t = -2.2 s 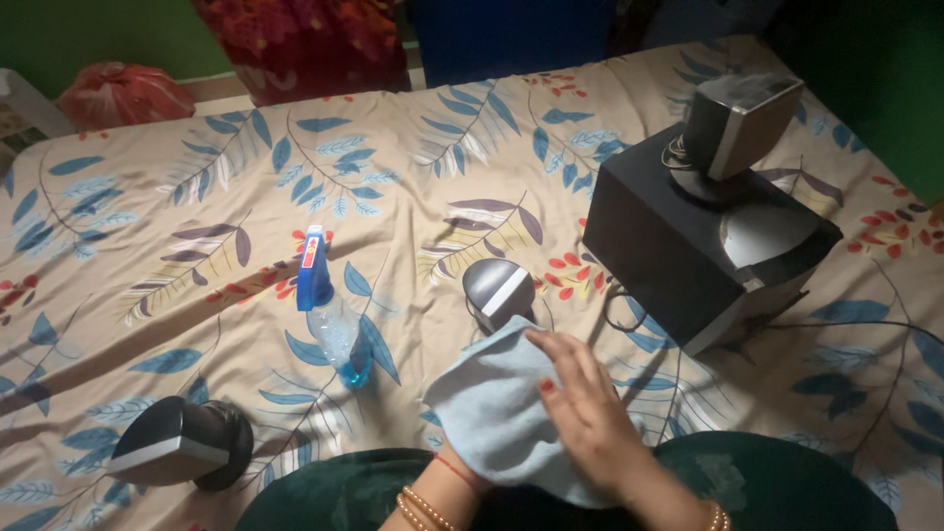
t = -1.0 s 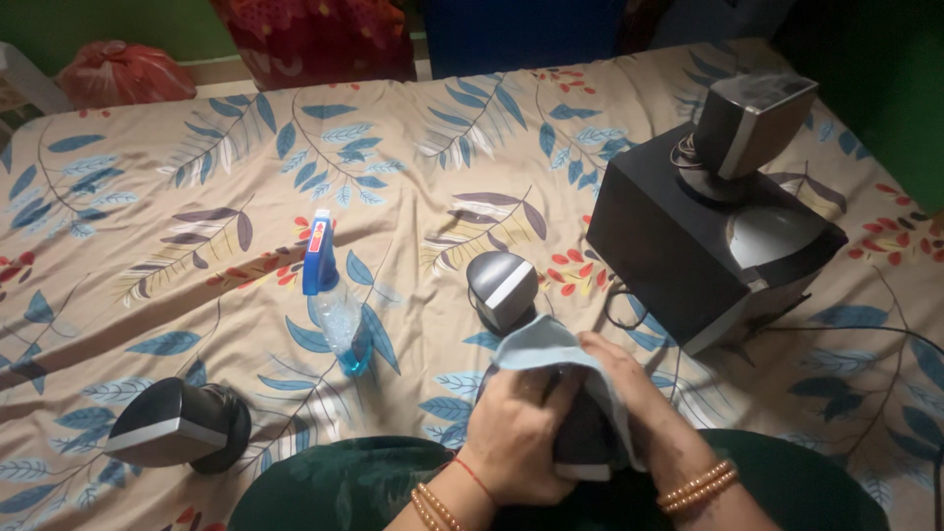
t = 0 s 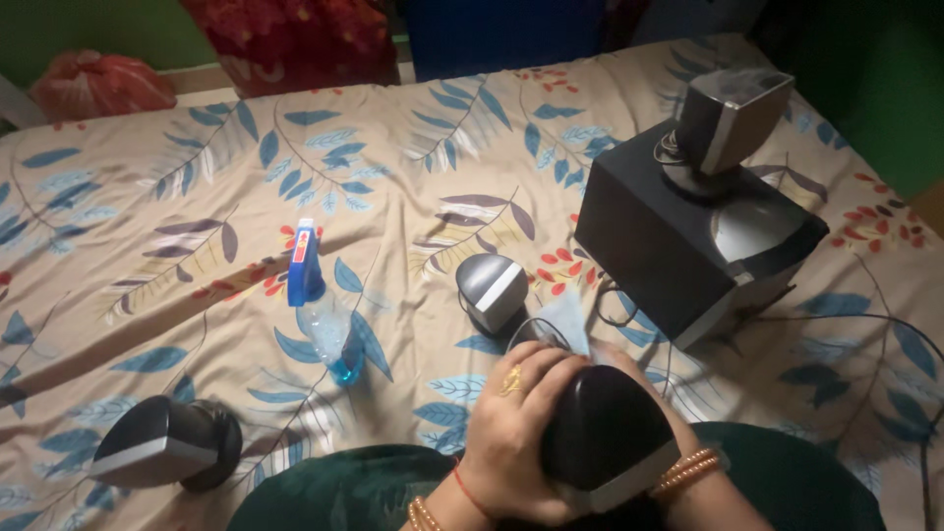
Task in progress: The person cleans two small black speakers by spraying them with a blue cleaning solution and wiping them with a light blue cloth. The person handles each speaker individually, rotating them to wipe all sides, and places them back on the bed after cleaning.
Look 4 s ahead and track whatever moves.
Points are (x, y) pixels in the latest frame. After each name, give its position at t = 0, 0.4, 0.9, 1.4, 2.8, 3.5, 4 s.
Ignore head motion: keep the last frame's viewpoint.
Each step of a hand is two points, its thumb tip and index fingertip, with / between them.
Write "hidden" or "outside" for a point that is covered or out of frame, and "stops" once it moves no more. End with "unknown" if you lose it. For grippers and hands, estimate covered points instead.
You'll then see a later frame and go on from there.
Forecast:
small black and silver speaker: (605, 440) (561, 389) (576, 433) (554, 441) (548, 403) (554, 407) (570, 423)
light blue cloth: (563, 322) (688, 351) (574, 368) (552, 374) (589, 376) (588, 375) (599, 358)
left hand: (593, 475)/(578, 361) (571, 433)/(532, 330) (578, 470)/(566, 388) (564, 471)/(554, 393) (569, 431)/(537, 333) (563, 447)/(542, 345) (575, 463)/(561, 360)
right hand: (581, 334)/(550, 339) (582, 344)/(565, 335) (586, 339)/(572, 335) (580, 358)/(570, 349) (604, 371)/(612, 361) (569, 361)/(576, 350) (576, 352)/(585, 347)

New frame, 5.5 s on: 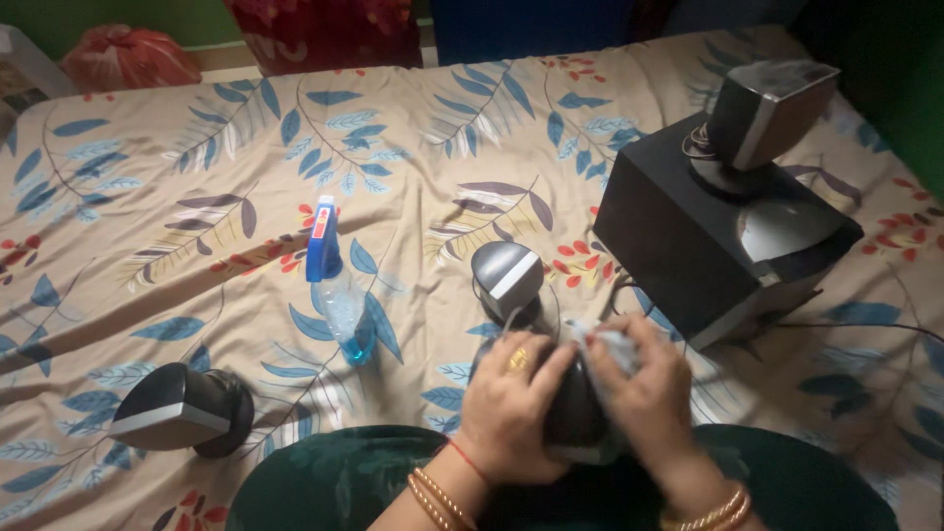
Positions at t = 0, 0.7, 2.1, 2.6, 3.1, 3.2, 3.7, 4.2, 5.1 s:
small black and silver speaker: (571, 407) (595, 419) (553, 407) (600, 408) (551, 345) (538, 365) (546, 359) (521, 345) (543, 378)
light blue cloth: (611, 354) (631, 339) (578, 366) (649, 330) (537, 355) (558, 341) (581, 321) (561, 369) (587, 326)
left hand: (583, 448)/(571, 343) (587, 458)/(587, 355) (570, 432)/(552, 338) (608, 457)/(567, 337) (580, 393)/(511, 305) (573, 395)/(514, 311) (562, 378)/(519, 321) (491, 321)/(505, 320) (520, 340)/(530, 333)
right hand: (591, 340)/(601, 335) (609, 323)/(618, 324) (562, 366)/(572, 354) (672, 292)/(665, 292) (571, 391)/(571, 359) (580, 362)/(573, 331) (583, 334)/(582, 312) (520, 407)/(513, 372) (574, 348)/(578, 328)

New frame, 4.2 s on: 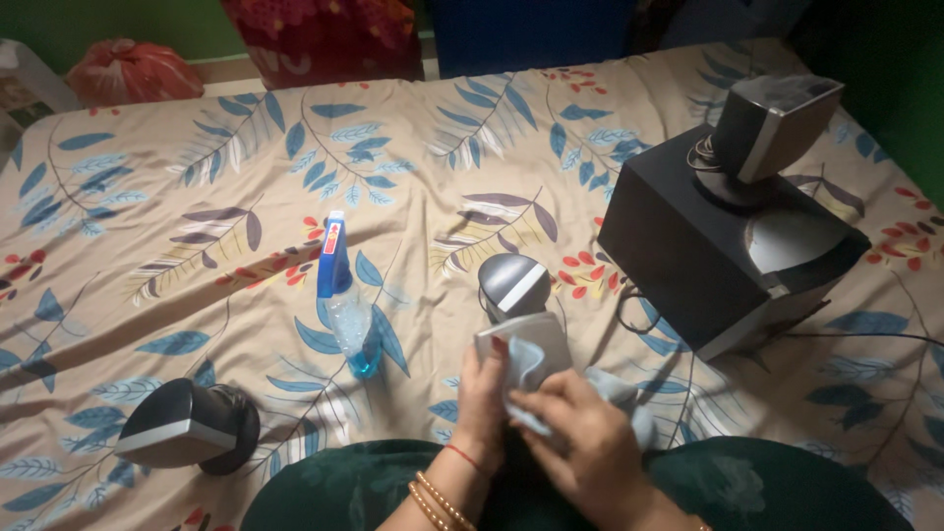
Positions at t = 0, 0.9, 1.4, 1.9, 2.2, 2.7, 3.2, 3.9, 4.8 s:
small black and silver speaker: (527, 361) (549, 395) (541, 392) (546, 390) (533, 380) (531, 379) (556, 398) (572, 424) (568, 415)
light blue cloth: (568, 386) (594, 343) (592, 343) (596, 345) (567, 387) (567, 381) (598, 377) (595, 366) (613, 357)
left hand: (496, 337)/(510, 335) (526, 357)/(535, 348) (517, 355)/(529, 344) (514, 349)/(534, 348) (514, 349)/(527, 345) (513, 354)/(525, 341) (589, 441)/(537, 335) (600, 469)/(560, 357) (545, 419)/(556, 355)
right hand: (527, 426)/(520, 391) (581, 365)/(585, 345) (579, 362)/(587, 348) (580, 360)/(587, 349) (523, 421)/(531, 404) (540, 413)/(544, 395) (584, 384)/(584, 373) (583, 370)/(588, 363) (609, 349)/(595, 349)

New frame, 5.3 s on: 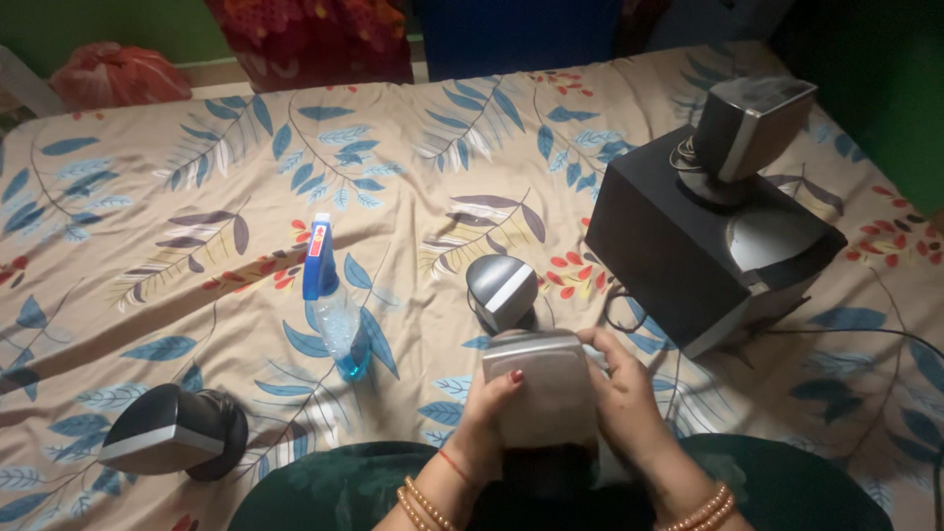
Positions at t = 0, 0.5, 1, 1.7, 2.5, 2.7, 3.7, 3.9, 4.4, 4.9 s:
small black and silver speaker: (540, 395) (484, 348) (489, 360) (514, 346) (527, 357) (524, 354) (442, 350) (446, 348) (468, 341) (516, 350)
light blue cloth: (602, 428) (551, 442) (576, 452) (572, 464) (599, 476) (596, 475) (566, 402) (569, 409) (561, 405) (552, 481)
left hand: (516, 373)/(533, 340) (449, 333)/(477, 317) (445, 340)/(486, 325) (468, 337)/(481, 318) (485, 377)/(516, 337) (487, 374)/(521, 350) (451, 338)/(419, 347) (455, 339)/(423, 346) (470, 332)/(450, 325) (533, 402)/(465, 301)
right hand: (582, 351)/(573, 346) (545, 417)/(531, 409) (559, 389)/(551, 375) (550, 396)/(554, 358) (597, 382)/(563, 401) (588, 382)/(554, 385) (507, 437)/(490, 408) (508, 444)/(491, 431) (533, 446)/(510, 426) (584, 378)/(537, 381)

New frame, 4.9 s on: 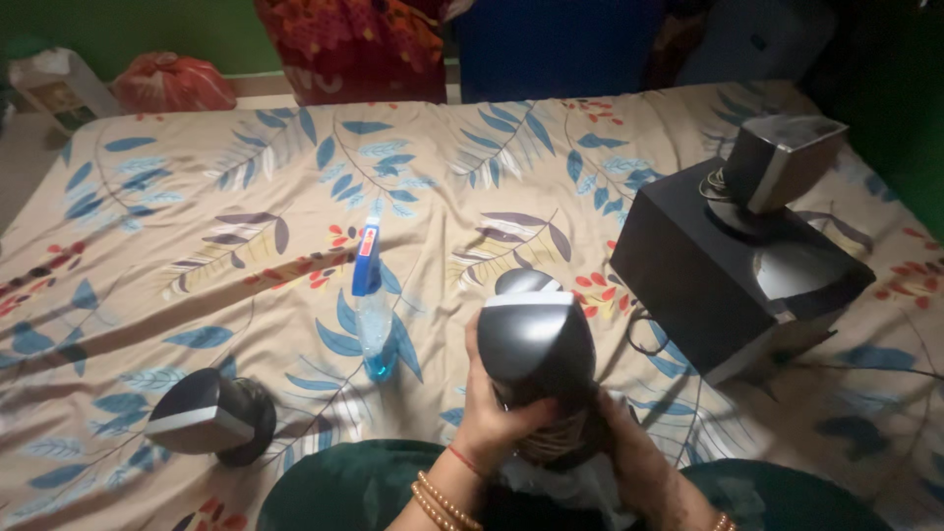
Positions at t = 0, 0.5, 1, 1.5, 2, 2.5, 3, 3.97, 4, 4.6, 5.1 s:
small black and silver speaker: (537, 358) (571, 349) (531, 417) (448, 509) (53, 530) (106, 487) (116, 477) stops
small black and silver speaker: (525, 282) (525, 282) (525, 282) (525, 282) (525, 282) (525, 282) (525, 282) (525, 282) (525, 282) (543, 301) (558, 344)
light blue cloth: (568, 484) (579, 478) (575, 523) (575, 523) (569, 455) (573, 427) (576, 436) (595, 442) (595, 442) (610, 414) (646, 400)
left hand: (554, 405)/(494, 306) (534, 380)/(523, 356) (471, 410)/(517, 402) (363, 527)/(404, 457) outside/(1, 499) (123, 464)/(59, 458) (77, 411)/(33, 410) (729, 436)/(697, 424) (726, 429)/(693, 418) (564, 322)/(521, 248) (556, 378)/(559, 309)
right hand: (602, 389)/(555, 390) (587, 405)/(609, 361) (560, 464)/(610, 389) (560, 509)/(608, 408) (597, 404)/(639, 378) (601, 389)/(629, 362) (614, 388)/(636, 365) (623, 378)/(635, 356) (623, 376)/(634, 356) (667, 347)/(667, 339) (716, 328)/(714, 321)

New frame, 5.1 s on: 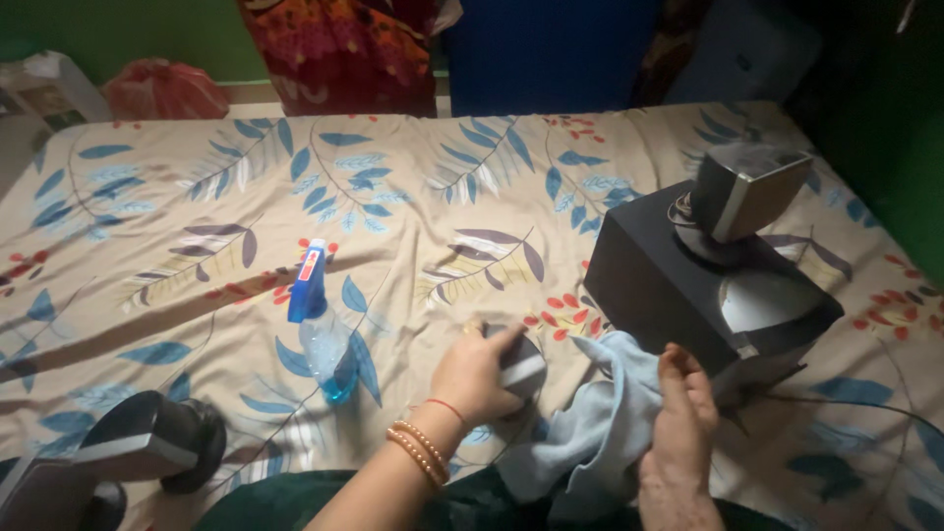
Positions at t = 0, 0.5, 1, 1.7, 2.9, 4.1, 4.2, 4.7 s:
small black and silver speaker: (518, 366) (503, 385) stops
light blue cloth: (593, 428) (594, 431) (584, 438) stops
spray bottle with blue trigger: (322, 326) (322, 326) (357, 329) (394, 395) (389, 311) (389, 307) (390, 307) (402, 309)
left hand: (512, 401)/(518, 330) (409, 315)/(324, 281) (387, 317)/(371, 298) (474, 392)/(455, 379) (417, 324)/(371, 269) (407, 331)/(374, 298) (411, 333)/(374, 294) (418, 336)/(375, 291)
right hand: (670, 354)/(669, 347) (669, 359)/(665, 354) (653, 364)/(647, 362) (654, 372)/(648, 368) (648, 374)/(639, 373) stops

